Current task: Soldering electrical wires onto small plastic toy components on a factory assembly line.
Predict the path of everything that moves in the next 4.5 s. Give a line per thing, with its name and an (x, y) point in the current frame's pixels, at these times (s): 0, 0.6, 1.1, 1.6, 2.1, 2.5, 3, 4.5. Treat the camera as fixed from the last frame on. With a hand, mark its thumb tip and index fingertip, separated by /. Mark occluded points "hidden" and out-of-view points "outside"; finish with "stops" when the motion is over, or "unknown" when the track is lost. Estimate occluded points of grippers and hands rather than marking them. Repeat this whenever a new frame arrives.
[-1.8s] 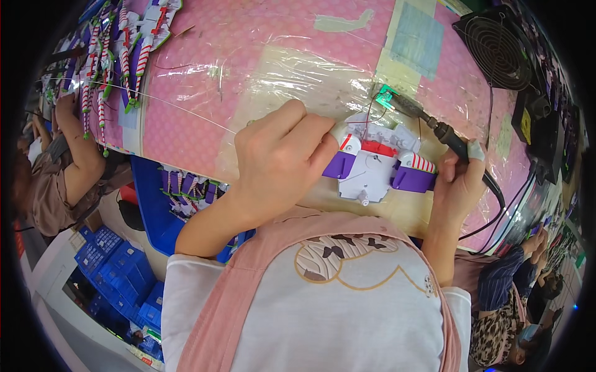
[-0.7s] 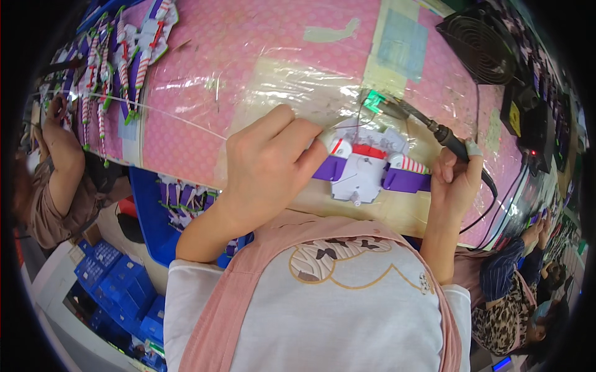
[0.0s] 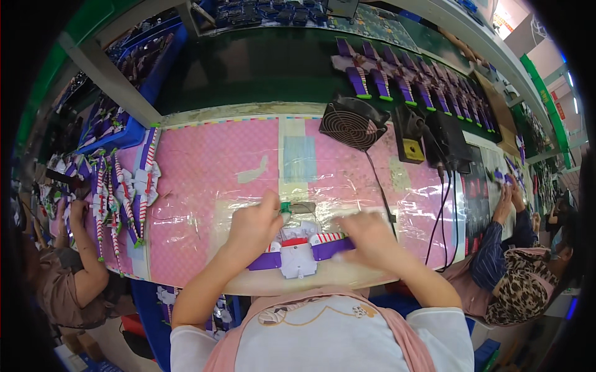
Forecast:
purple and white toy wing assembly: (298, 255) (337, 66) (333, 66) (333, 66) (333, 66) (333, 66) (333, 66) hidden
purple and white toy wing assembly: (146, 180) (146, 180) (146, 180) (148, 183) (184, 191) (275, 252) (303, 278) (284, 268)
left hand: (279, 217)/(277, 201) (216, 208)/(218, 201) (221, 208)/(223, 202) (156, 167)/(149, 160) (198, 129)/(176, 101) (216, 205)/(216, 197) (241, 264)/(239, 266) (278, 255)/(281, 222)
right hand: (339, 247)/(340, 224) (330, 74)/(346, 69) (331, 80)/(357, 90) (280, 249)/(261, 236) (274, 241)/(271, 228) (326, 278)/(323, 265) (276, 258)/(273, 260) (291, 240)/(286, 237)

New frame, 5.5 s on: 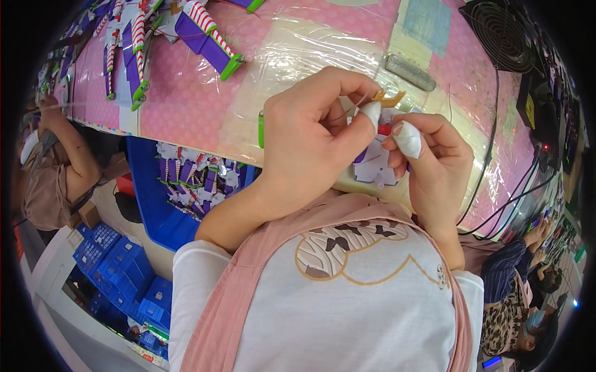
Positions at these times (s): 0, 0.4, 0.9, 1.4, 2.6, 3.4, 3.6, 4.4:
purple and white toy wing assembly: (377, 160) (379, 163) (379, 161) (380, 160) (385, 164) (386, 159) (386, 158) (389, 152)
thin silver solder wire: (247, 135) (246, 133) (246, 132) (244, 114) (254, 101) (244, 106) (244, 101) hidden
left hand: (360, 111)/(363, 91) (369, 122)/(367, 106) (359, 124)/(365, 109) (359, 124)/(367, 110) (378, 127)/(399, 100) (372, 148)/(402, 112) (374, 140)/(401, 108) (373, 105)/(374, 97)
right hand: (402, 126)/(394, 117) (389, 124)/(385, 122) (390, 124)/(384, 124) (395, 125)/(388, 120) (408, 116)/(395, 121) (403, 141)/(398, 130) (406, 140)/(399, 129) (445, 127)/(443, 131)

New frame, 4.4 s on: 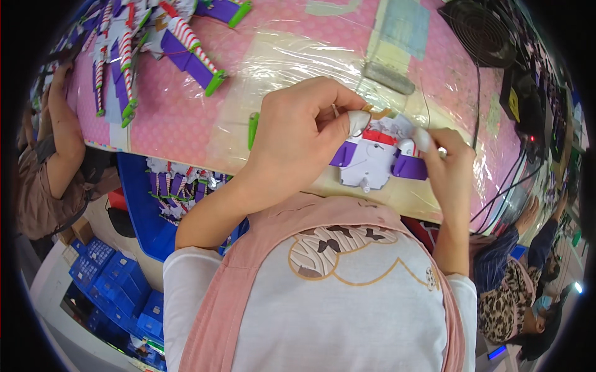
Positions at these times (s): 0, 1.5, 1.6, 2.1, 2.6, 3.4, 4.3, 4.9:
purple and white toy wing assembly: (372, 156) (367, 162) (367, 161) (366, 163) (367, 164) (355, 155) (368, 151) (368, 151)
black soldering iron: hidden hidden hidden hidden hidden hidden (530, 103) (441, 112)
thin silver solder wire: hidden (235, 136) (234, 138) (231, 135) (231, 135) (401, 160) (215, 80) (226, 96)
left hand: (353, 113)/(353, 105) (358, 122)/(359, 108) (359, 123)/(361, 108) (355, 124)/(362, 110) (360, 126)/(361, 113) (368, 142)/(380, 130) (331, 89)/(330, 84) (326, 101)/(325, 98)
right hand: (426, 128)/(425, 132) (391, 117)/(388, 119) (391, 116)/(388, 119) (392, 117)/(389, 120) (388, 121)/(386, 120) (402, 118)/(391, 135) (547, 140)/(537, 123) (469, 118)/(453, 117)

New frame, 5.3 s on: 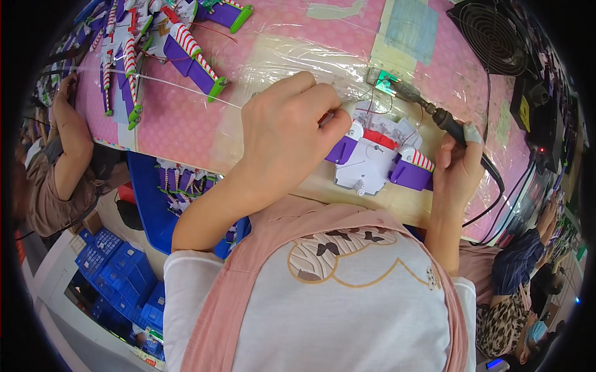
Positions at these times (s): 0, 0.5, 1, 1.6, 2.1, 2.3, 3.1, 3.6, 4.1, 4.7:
purple and white toy wing assembly: (371, 158) (371, 158) (371, 158) (392, 53) hidden hidden hidden hidden hidden hidden
purple and white toy wing assembly: (125, 39) (125, 39) (125, 39) (125, 39) (125, 39) (124, 34) (361, 173) (363, 183) (370, 176) (360, 178)
black soldering iron: (444, 120) (445, 122) (563, 167) (547, 108) (547, 108) hidden hidden hidden hidden hidden
thin silver solder wire: (231, 104) (230, 102) (236, 72) (135, 186) (99, 206) hidden hidden hidden hidden (230, 142)
left hand: (329, 109)/(327, 106) (333, 111)/(327, 109) (364, 90)/(358, 68) (307, 160)/(350, 116) (130, 139)/(136, 112) (129, 109)/(122, 95) (239, 134)/(233, 116) (260, 126)/(253, 114) (365, 141)/(385, 104) (341, 132)/(345, 112)
right hand: (473, 125)/(458, 126) (473, 124)/(459, 129) (563, 160)/(559, 158) (465, 142)/(445, 135) outside outside (439, 200)/(429, 172) (381, 159)/(379, 142) (385, 134)/(383, 122) (372, 135)/(368, 129)

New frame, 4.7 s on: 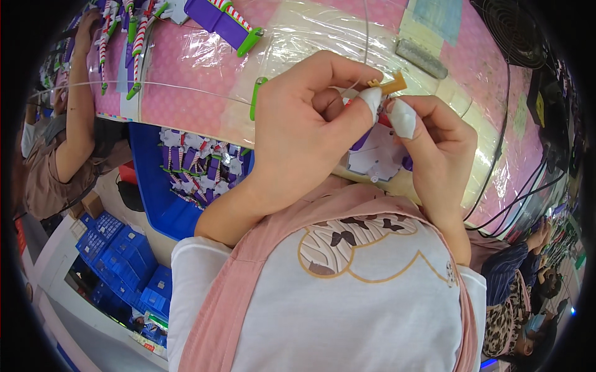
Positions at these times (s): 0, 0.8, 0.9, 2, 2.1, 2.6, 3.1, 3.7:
purple and white toy wing assembly: (380, 151) (373, 152) (373, 152) (388, 146) (390, 135) (400, 136) (395, 140) (388, 142)
thin silver solder wire: (240, 101) (239, 95) (239, 95) (281, 80) (260, 56) (254, 86) (261, 90) (253, 92)
left hand: (363, 98)/(367, 79) (365, 105)/(372, 89) (365, 106)/(372, 91) (379, 106)/(398, 94) (374, 92)/(379, 78) (384, 84)/(380, 71) (400, 94)/(397, 84) (407, 88)/(401, 78)
right hand: (395, 105)/(390, 101) (392, 104)/(387, 102) (391, 103)/(387, 101) (429, 84)/(407, 118) (453, 103)/(439, 129) (444, 116)/(443, 107) (430, 98)/(430, 93) (431, 95)/(429, 91)

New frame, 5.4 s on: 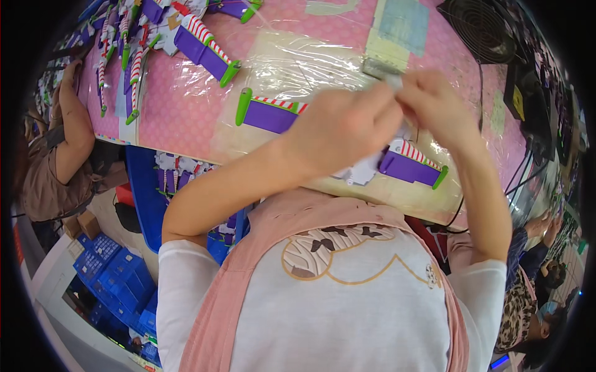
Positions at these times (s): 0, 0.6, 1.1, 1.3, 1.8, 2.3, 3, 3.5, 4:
purple and white toy wing assembly: (363, 156) (363, 140) (363, 140) (363, 140) (363, 140) (363, 140) (377, 147) hidden hidden
black soldering iron: hidden (537, 96) (445, 109) (442, 109) (444, 112) (471, 118) (551, 103) (551, 103) hidden
thin silver solder wire: hidden (234, 66) (231, 92) (228, 93) (230, 96) (219, 81) hidden hidden (155, 59)
left hand: (375, 116)/(380, 108) (334, 89)/(338, 80) (339, 102)/(342, 95) (340, 101)/(342, 93) (344, 104)/(341, 95) (339, 97)/(332, 91) (338, 102)/(344, 77) (247, 114)/(261, 95) (186, 65)/(202, 40)
right hand: (392, 85)/(395, 103) (555, 120)/(541, 106) (469, 118)/(455, 117) (468, 114)/(455, 116) (470, 115)/(459, 122) (501, 133)/(490, 135) (423, 202)/(419, 188) outside (221, 46)/(234, 57)

